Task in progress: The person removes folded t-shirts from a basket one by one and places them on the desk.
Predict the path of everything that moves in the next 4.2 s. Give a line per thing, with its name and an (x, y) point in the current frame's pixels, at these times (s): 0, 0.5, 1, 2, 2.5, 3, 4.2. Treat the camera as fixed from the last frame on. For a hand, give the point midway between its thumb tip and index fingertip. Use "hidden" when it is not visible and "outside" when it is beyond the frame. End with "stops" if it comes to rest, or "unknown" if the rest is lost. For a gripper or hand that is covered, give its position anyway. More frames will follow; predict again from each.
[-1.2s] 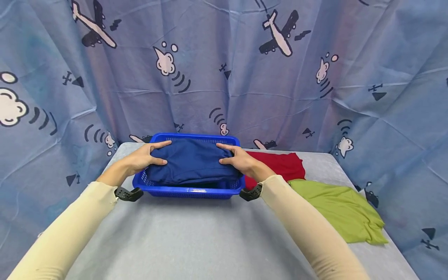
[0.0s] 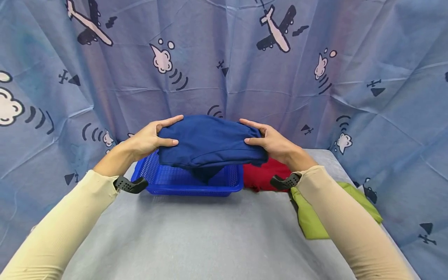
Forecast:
folded navy blue t-shirt: (211, 142) (232, 138) (261, 139) (305, 180) (294, 201) (285, 212) (275, 214)
left hand: (190, 131) (205, 125) (229, 125) (268, 170) (263, 198) (251, 207) (243, 209)
right hand: (249, 131) (270, 123) (302, 124) (344, 162) (329, 185) (315, 198) (306, 207)

